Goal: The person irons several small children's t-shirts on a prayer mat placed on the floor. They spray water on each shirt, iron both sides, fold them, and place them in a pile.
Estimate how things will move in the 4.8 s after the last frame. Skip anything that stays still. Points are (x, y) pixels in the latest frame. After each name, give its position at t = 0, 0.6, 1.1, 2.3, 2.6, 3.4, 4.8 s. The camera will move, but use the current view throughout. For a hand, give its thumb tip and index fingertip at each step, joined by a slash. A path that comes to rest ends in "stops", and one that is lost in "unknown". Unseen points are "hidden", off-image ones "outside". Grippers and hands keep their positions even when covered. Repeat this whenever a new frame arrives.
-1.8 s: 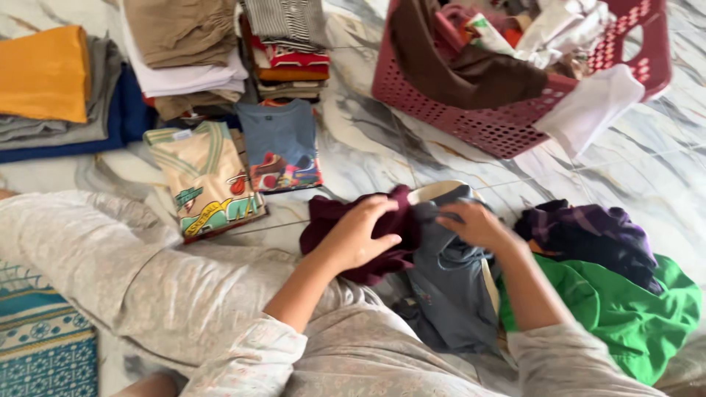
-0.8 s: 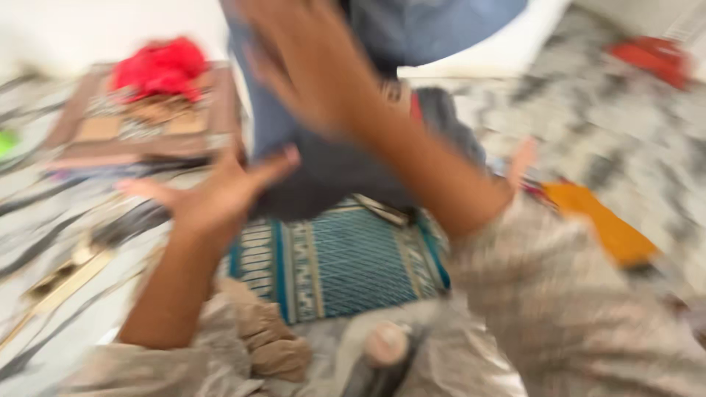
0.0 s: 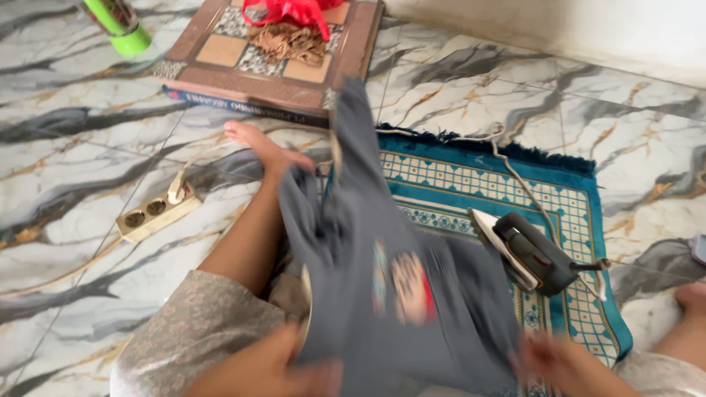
gray cartoon hoodie: (397, 287) (369, 362) (376, 385) (352, 376) (341, 363) (341, 363) (355, 334)
black electric iron: (527, 254) (527, 254) (527, 254) (527, 254) (527, 254) (527, 254) (487, 231)
translucent pink spray bottle: hidden hidden hidden outside (405, 373) (406, 317) hidden
left hand: (338, 266)/(340, 259) (373, 338)/(357, 323) outside (429, 379)/(449, 373) (410, 374)/(403, 355) (418, 335)/(406, 322) (341, 315)/(323, 315)
right hand: (512, 320)/(517, 319) (410, 376)/(405, 329) outside outside/(492, 373) (392, 307)/(386, 296) (394, 263)/(401, 268) (462, 210)/(489, 200)

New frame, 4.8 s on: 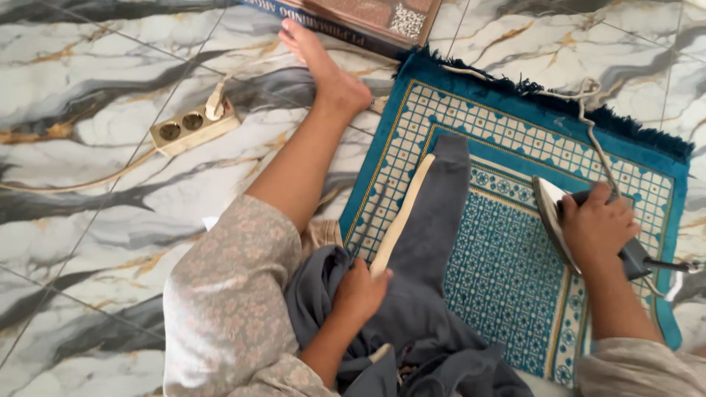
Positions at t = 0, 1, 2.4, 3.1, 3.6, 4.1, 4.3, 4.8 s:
gray cartoon hoodie: (403, 303) (402, 322) (431, 365) outside outside (437, 352) (419, 339) (466, 322)
black electric iron: (588, 229) (467, 212) (588, 302) stops
left hand: (387, 276)/(367, 270) (369, 293)/(368, 288) (502, 312)/(499, 296) (314, 346)/(356, 273) (535, 306)/(551, 300) (422, 228)/(414, 228) (417, 210)/(401, 206) (390, 61)/(379, 59)
right hand: (558, 195)/(598, 192) (441, 190)/(461, 185) (550, 316)/(568, 246) outside/(657, 257) (595, 240)/(596, 204) outside/(430, 392) outside/(432, 379) (529, 395)/(527, 374)

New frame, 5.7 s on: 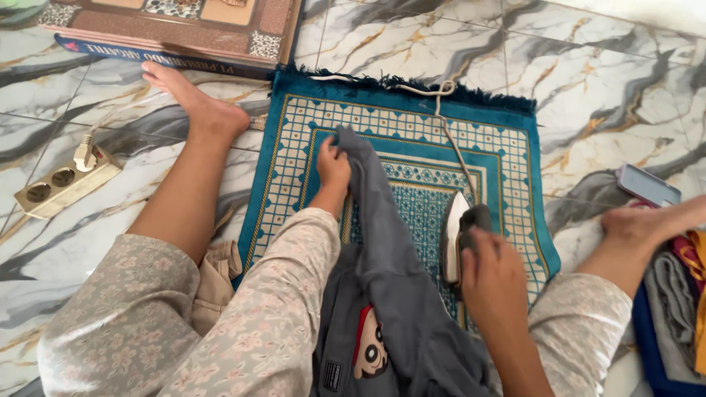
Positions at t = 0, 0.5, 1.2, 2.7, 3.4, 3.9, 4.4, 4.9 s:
gray cartoon hoodie: (392, 309) (364, 307) (388, 281) (393, 285) (388, 277) (381, 303) (361, 304) (365, 282)
left hand: (347, 152)/(330, 140) (338, 277)/(318, 254) (367, 126)/(353, 125) (357, 119)/(343, 116) (362, 267)/(365, 253) (375, 375)/(384, 345) (360, 349)/(368, 328) (340, 355)/(343, 340)
right hand: (463, 256)/(471, 235) (373, 273)/(386, 233) (418, 229)/(433, 213) (414, 130)/(420, 113) outside outside outside (368, 341)/(359, 326)

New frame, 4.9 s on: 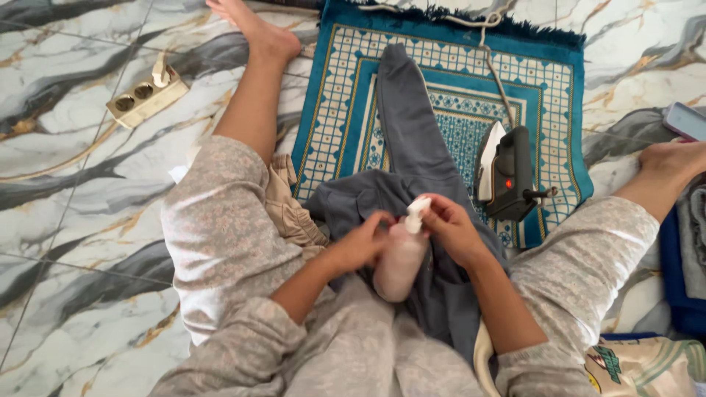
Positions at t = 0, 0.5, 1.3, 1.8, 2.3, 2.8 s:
black electric iron: (505, 171) (505, 171) (505, 171) (514, 153) (462, 142) (439, 164)
translucent pink spray bottle: (402, 256) (415, 228) (439, 166) (431, 246) hidden hidden
left hand: (391, 232)/(391, 228) (430, 252)/(402, 206) (450, 196)/(424, 155) (430, 265)/(427, 221) (393, 161)/(401, 148) (425, 55)/(409, 43)
right hand: (421, 216)/(412, 206) (418, 195)/(428, 177) (442, 124)/(441, 138) (498, 171)/(512, 142) (460, 104)/(470, 105) (431, 130)/(447, 127)

